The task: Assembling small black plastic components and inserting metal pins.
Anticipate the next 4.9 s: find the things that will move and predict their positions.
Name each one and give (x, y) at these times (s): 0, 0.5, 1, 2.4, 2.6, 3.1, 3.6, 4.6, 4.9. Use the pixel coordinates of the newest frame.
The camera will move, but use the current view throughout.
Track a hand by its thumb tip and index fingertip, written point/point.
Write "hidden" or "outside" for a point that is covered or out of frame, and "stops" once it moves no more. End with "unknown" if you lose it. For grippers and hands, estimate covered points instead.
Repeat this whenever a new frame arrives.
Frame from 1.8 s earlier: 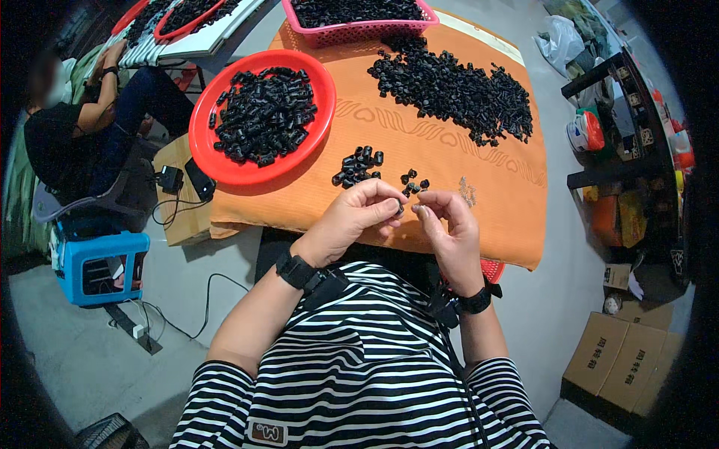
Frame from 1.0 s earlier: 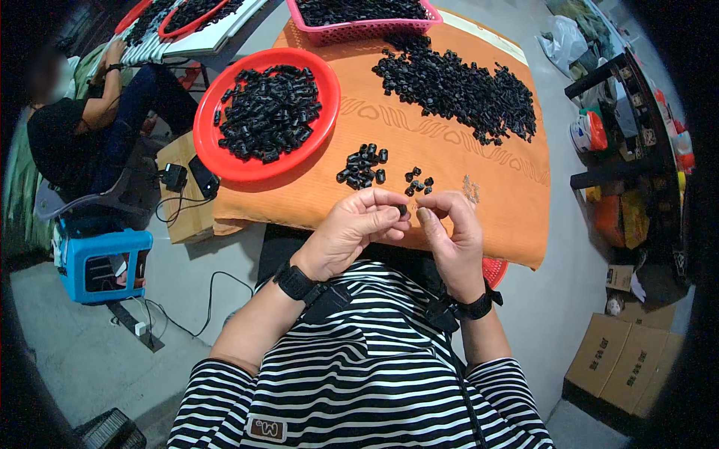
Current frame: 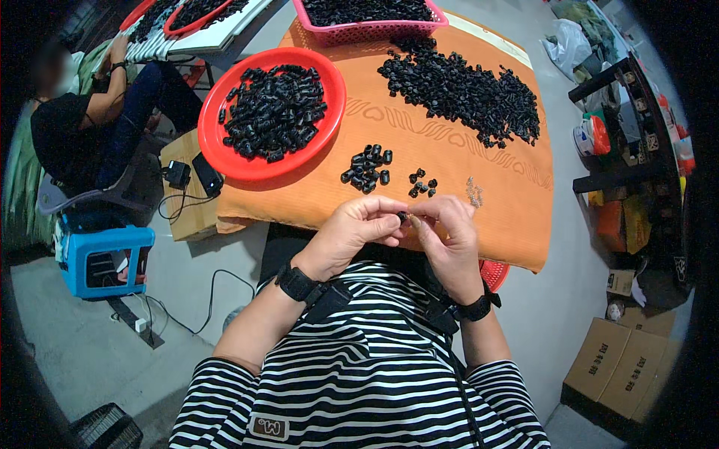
black plastic housing: (402, 217) (401, 217) (411, 236) (413, 236) (415, 239) (412, 239) (408, 239) (404, 252) (403, 241)
small black plastic insert: (431, 193) (431, 193) (431, 191) (419, 233) (420, 236) (415, 235) (412, 233) (408, 248) (406, 234)
left hand: (396, 218)/(406, 210) (395, 217)/(407, 212) (404, 234)/(413, 231) (409, 238)/(416, 233) (408, 239)/(416, 239) (405, 236)/(413, 244) (399, 226)/(414, 238) (398, 233)/(410, 252) (394, 226)/(409, 245)
right hand: (413, 221)/(414, 214) (409, 227)/(404, 215) (430, 194)/(438, 194) (423, 237)/(424, 226) (427, 240)/(424, 226) (419, 245)/(419, 227) (401, 254)/(417, 226) (395, 264)/(409, 239) (399, 253)/(411, 229)

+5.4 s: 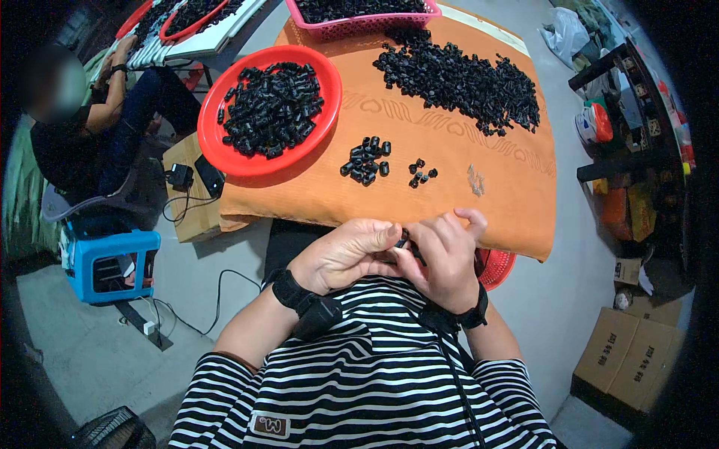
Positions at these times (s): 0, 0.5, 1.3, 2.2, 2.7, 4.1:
left hand: (392, 224)/(408, 238) (385, 171)/(387, 173) (412, 206)/(402, 208) (404, 204)/(395, 197) (403, 205)/(398, 199) (398, 197)/(404, 193)
right hand: (398, 253)/(407, 228) (467, 169)/(466, 154) (470, 172)/(474, 172) (483, 178)/(486, 178) (477, 176)/(481, 176) (486, 172)/(480, 164)

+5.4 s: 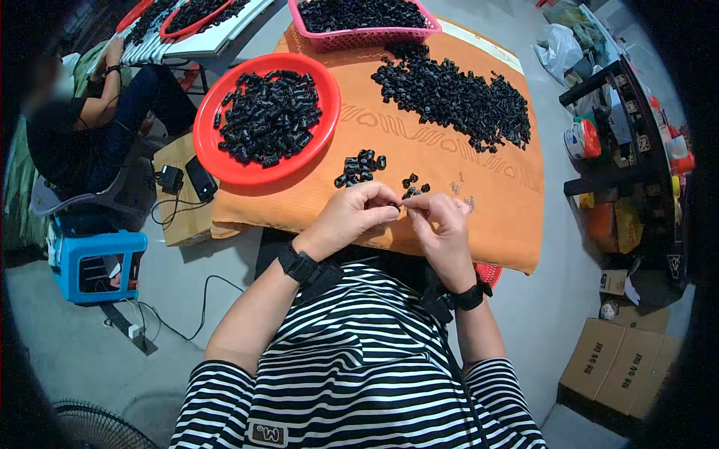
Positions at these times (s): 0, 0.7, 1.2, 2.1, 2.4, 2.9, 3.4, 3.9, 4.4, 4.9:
black plastic housing: (399, 208) (398, 208) (398, 209) (404, 219) (401, 220) (395, 235) (391, 236) (390, 239) (388, 236) (392, 248)
small black plastic insert: (425, 187) (425, 187) (425, 187) (409, 213) (405, 216) (400, 227) (398, 230) (396, 232) (393, 229) hidden
left hand: (394, 210)/(397, 205) (393, 211)/(397, 206) (393, 212)/(396, 211) (399, 224)/(406, 221) (397, 225)/(402, 221) (395, 221)/(398, 228) (393, 222)/(392, 232) (388, 221)/(392, 243) (387, 219)/(393, 240) (384, 230)/(390, 249)
right hand: (412, 212)/(412, 206) (406, 211)/(408, 204) (429, 196)/(429, 189) (414, 215)/(413, 206) (410, 219)/(411, 210) (404, 231)/(403, 222) (390, 248)/(402, 226) (392, 251)/(401, 228) (386, 246)/(397, 225) (387, 254)/(396, 236)

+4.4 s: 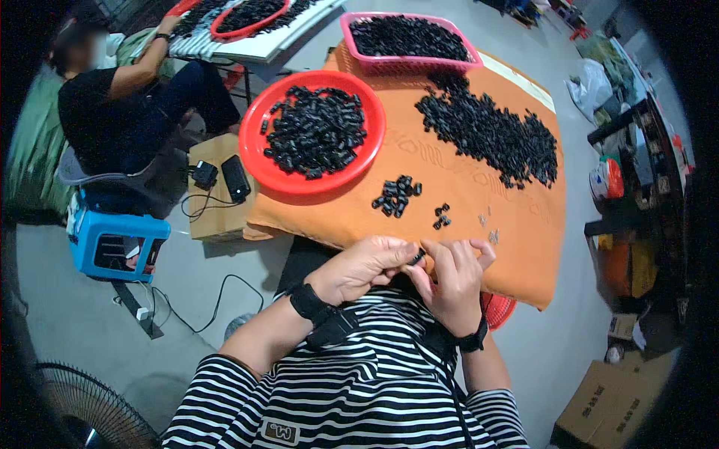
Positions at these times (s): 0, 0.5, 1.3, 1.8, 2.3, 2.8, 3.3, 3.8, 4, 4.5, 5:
small metal pin: hidden hidden hidden hidden hidden hidden hidden (444, 222) (435, 229) (444, 232) (437, 236)
left hand: (417, 242)/(420, 263) (413, 253)/(416, 271) (354, 160)/(356, 167) (407, 216)/(410, 197) (409, 204)/(416, 189) (416, 205)/(416, 193) (433, 230)/(427, 226) (426, 224)/(426, 234) (428, 225)/(429, 234) (423, 227)/(427, 237) (423, 239)/(428, 235)
right hand: (413, 268)/(426, 249) (413, 275)/(424, 259) (420, 264)/(423, 244) (416, 262)/(410, 248) (412, 260)/(406, 247) (491, 229)/(492, 216) (490, 206)/(491, 206) (448, 229)/(450, 223) (439, 235)/(439, 229) (451, 233)/(450, 229) (443, 243)/(444, 236)

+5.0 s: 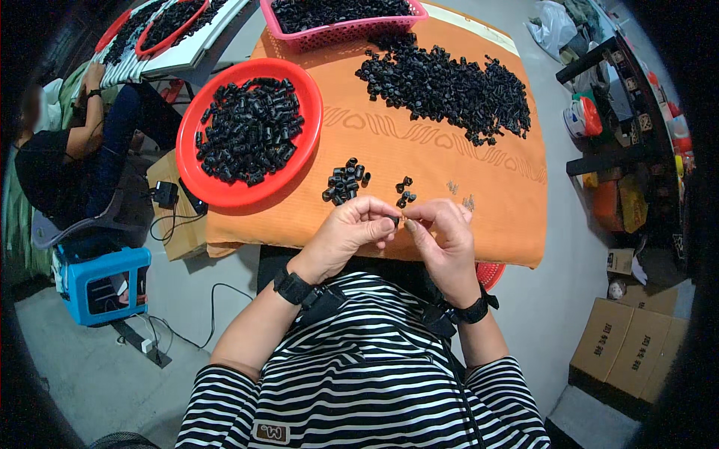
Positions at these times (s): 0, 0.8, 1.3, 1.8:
left hand: (389, 222)/(394, 216) (392, 223)/(396, 216) (394, 226)/(397, 220) (397, 233)/(400, 231)
right hand: (411, 224)/(410, 218) (409, 222)/(409, 217) (425, 204)/(427, 191) (417, 211)/(421, 209)

